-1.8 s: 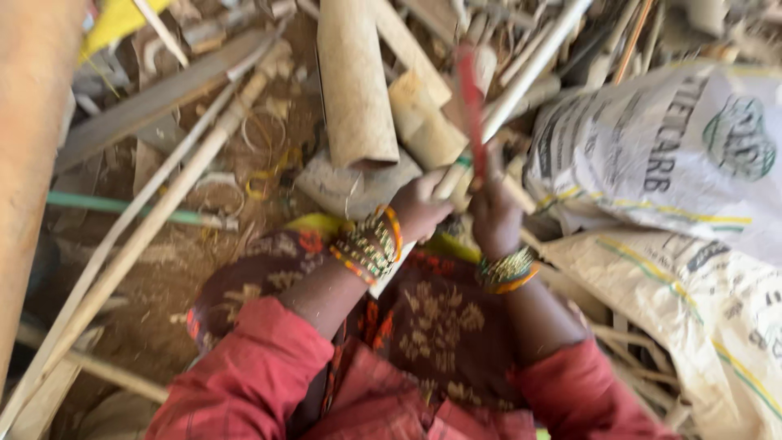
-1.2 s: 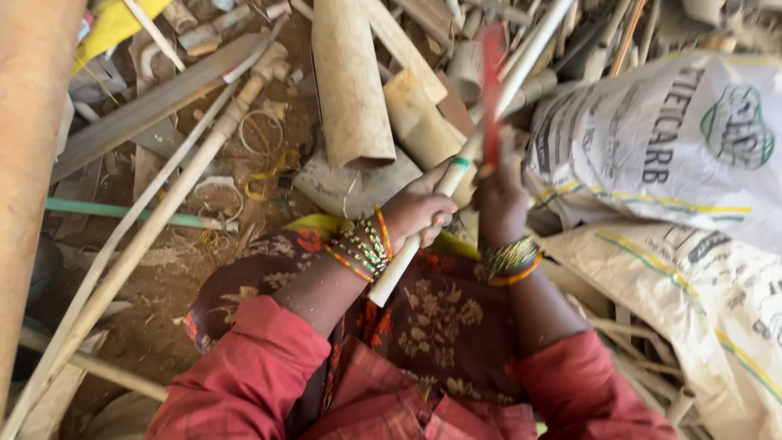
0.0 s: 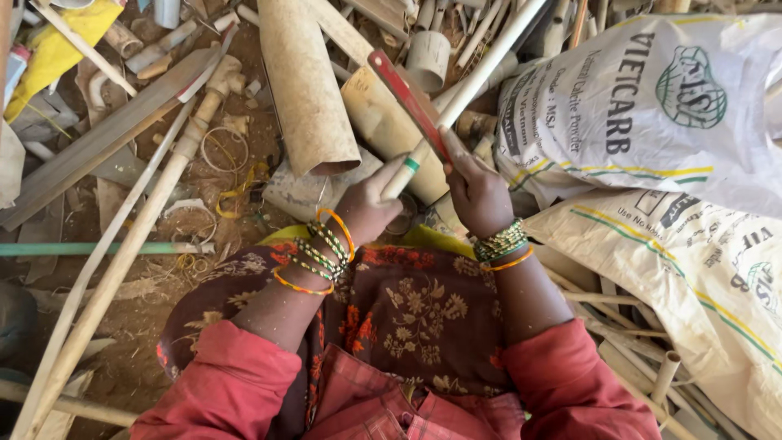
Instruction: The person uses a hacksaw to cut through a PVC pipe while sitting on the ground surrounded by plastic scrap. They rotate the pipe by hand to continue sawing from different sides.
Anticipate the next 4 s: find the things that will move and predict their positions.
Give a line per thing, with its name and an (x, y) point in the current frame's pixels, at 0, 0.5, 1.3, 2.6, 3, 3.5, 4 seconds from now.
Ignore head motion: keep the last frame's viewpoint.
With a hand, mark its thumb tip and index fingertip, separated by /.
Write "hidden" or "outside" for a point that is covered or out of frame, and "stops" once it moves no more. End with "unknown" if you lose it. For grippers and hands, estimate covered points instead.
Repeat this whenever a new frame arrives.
red hacksaw with wooden handle: (412, 108) (421, 111) (460, 83) (419, 106) (517, 107) (482, 108) (481, 105)
thin white PVC pipe with green tape: (462, 100) (441, 125) (440, 131) (438, 126) (496, 128) (482, 116) (456, 139)
left hand: (401, 200)/(408, 151) (406, 211)/(417, 157) (405, 215)/(414, 163) (399, 218)/(414, 169) (418, 223)/(423, 186) (420, 192)/(424, 175) (411, 195)/(432, 188)
right hand: (464, 162)/(452, 141) (467, 151)/(465, 118) (460, 159)/(460, 116) (429, 169)/(431, 139) (477, 144)/(475, 140) (443, 152)/(450, 143) (443, 150)/(449, 145)

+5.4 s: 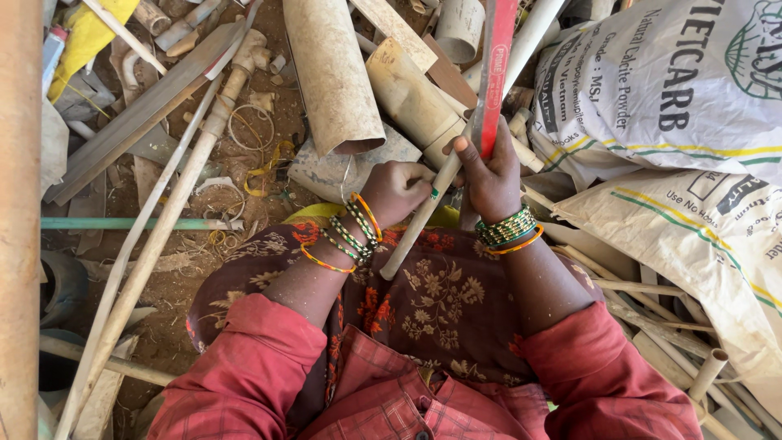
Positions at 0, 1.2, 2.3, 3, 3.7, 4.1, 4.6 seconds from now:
red hacksaw with wooden handle: (492, 86) (490, 88) (493, 88) (489, 89) (468, 91) (516, 93) (518, 90)
left hand: (431, 182)/(435, 182) (431, 183)/(432, 182) (431, 179)/(432, 180) (436, 177)/(432, 175) (429, 180)/(420, 180) (401, 146)/(407, 164) (439, 172)/(440, 171)
right hand: (459, 138)/(472, 114) (459, 135)/(471, 108) (462, 135)/(475, 105) (458, 134)/(486, 104) (444, 146)/(467, 110) (478, 132)/(479, 123) (479, 131)/(488, 104)

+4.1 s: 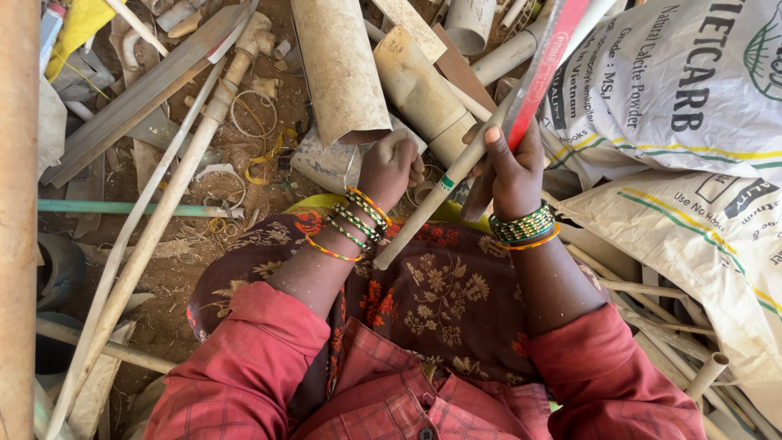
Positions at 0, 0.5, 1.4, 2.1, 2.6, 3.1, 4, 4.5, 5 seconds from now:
red hacksaw with wooden handle: (535, 88) (537, 86) (524, 87) (539, 85) (533, 88) (538, 86) (541, 82) (566, 78) (537, 65)
thin white PVC pipe with green tape: (495, 125) (495, 124) (487, 126) (497, 120) (493, 120) (496, 120) (497, 119) (511, 118) (490, 88)
left hand: (411, 139)/(417, 158) (450, 167)/(450, 165) (445, 175)/(458, 175) (444, 166)/(458, 170) (447, 172)/(461, 167) (445, 165)/(461, 166) (445, 167)/(462, 167) (448, 165)/(465, 174) (434, 139)/(417, 125)
right hand: (493, 127)/(494, 118) (495, 126)/(504, 98) (486, 127)/(490, 113) (496, 122)/(505, 93) (490, 125)/(496, 110) (493, 126)/(504, 97) (496, 121)/(499, 105) (521, 112)/(528, 89) (525, 114)/(555, 71)

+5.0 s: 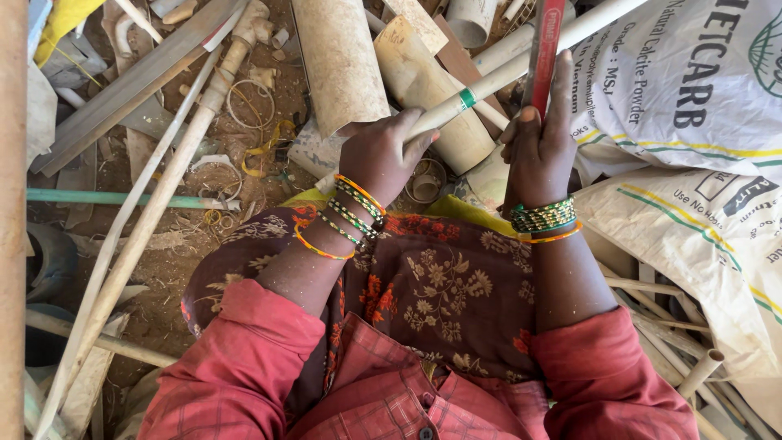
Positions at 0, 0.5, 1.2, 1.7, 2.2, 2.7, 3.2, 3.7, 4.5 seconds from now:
red hacksaw with wooden handle: (544, 59) (453, 59) (459, 70) (509, 84) (532, 72) (482, 67) (492, 52) (480, 55) (556, 39)
thin white PVC pipe with green tape: (495, 82) (495, 88) (485, 76) (460, 75) (449, 75) (470, 104) (499, 88) (496, 86) (491, 91)
left hand: (437, 133)/(421, 118) (425, 137)/(416, 117) (426, 140)/(414, 126) (411, 142)/(406, 121) (418, 139)/(410, 107) (442, 145)/(453, 132) (448, 147)/(457, 136) (450, 146)/(452, 131) (439, 168)/(430, 152)
right hand: (530, 109)/(562, 65) (486, 136)/(494, 94) (478, 134)/(492, 88) (525, 119)/(504, 90) (514, 127)/(530, 79) (493, 122)/(509, 81) (502, 113)/(512, 70) (495, 134)/(506, 85) (540, 106)/(551, 54)

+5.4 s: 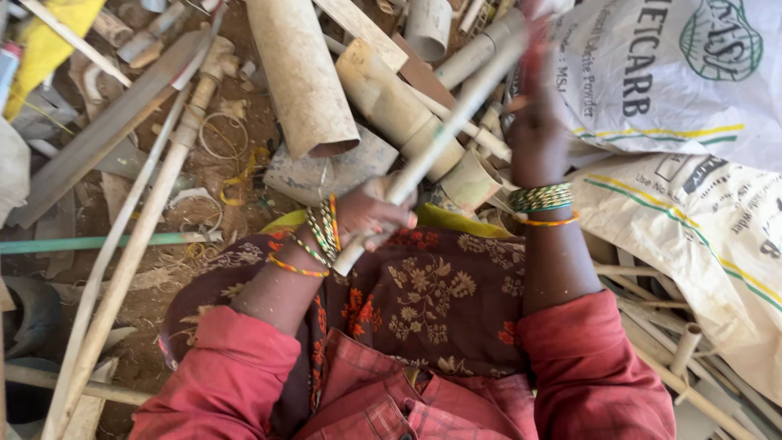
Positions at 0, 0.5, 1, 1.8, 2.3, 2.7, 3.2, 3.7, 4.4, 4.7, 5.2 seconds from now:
red hacksaw with wooden handle: (534, 55) (366, 127) (452, 67) (340, 125) (439, 62) (371, 110) (409, 92) (415, 80) (383, 159) (385, 162) (487, 70)
thin white PVC pipe with green tape: (450, 126) (411, 115) (469, 90) (383, 87) (385, 86) (394, 97) (401, 100) (391, 99) (415, 90) (421, 88) (426, 102)
left hand: (413, 223)/(400, 209) (407, 207)/(390, 205) (409, 198)/(394, 194) (376, 155)/(367, 151) (365, 148)/(360, 140) (399, 188)/(392, 122) (393, 187)/(392, 138) (390, 177)/(388, 128) (395, 180)/(402, 132) stops
right hand: (517, 110)/(534, 55) (432, 181)/(417, 154) (458, 124)/(469, 78) (433, 176)/(408, 150) (458, 130)/(451, 104) (445, 156)/(421, 122) (470, 166)/(447, 125) (467, 164)/(450, 143) (462, 173)/(443, 160) (464, 178)/(444, 163) (489, 131)/(488, 76)

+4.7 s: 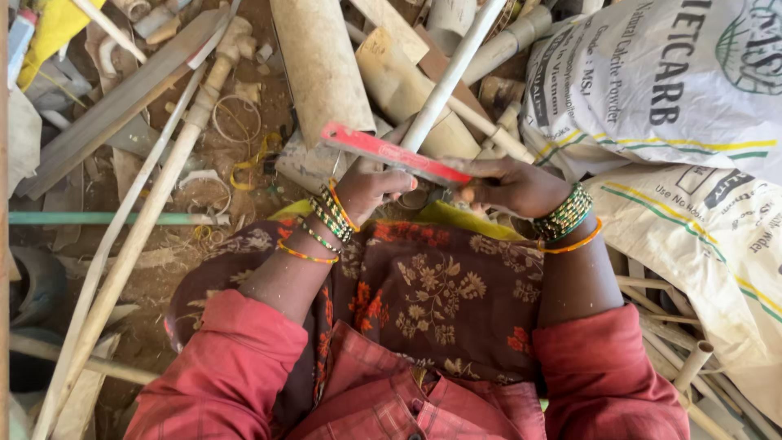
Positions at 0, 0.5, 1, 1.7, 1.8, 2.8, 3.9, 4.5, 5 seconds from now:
red hacksaw with wooden handle: (403, 156) (516, 69) (522, 72) (402, 165) (416, 144) (473, 73) (376, 112) (429, 84) (482, 65)
thin white PVC pipe with green tape: (447, 83) (451, 98) (462, 99) (452, 84) (450, 86) (364, 87) (204, 166) (211, 132) (239, 204)
left hand: (412, 176)/(424, 124) (412, 181)/(424, 122) (411, 187)/(426, 128) (409, 187)/(422, 162) (407, 186)/(421, 151) (414, 159)/(406, 147) (365, 110)/(351, 113) (345, 103)/(341, 115) (410, 142)/(403, 134)
right hand: (483, 178)/(464, 162) (512, 132)/(517, 75) (517, 135)/(519, 73) (486, 196)/(456, 176) (486, 182)/(460, 160) (461, 142)/(471, 91) (412, 188)/(419, 130) (425, 173)/(443, 113) (463, 139)/(501, 80)

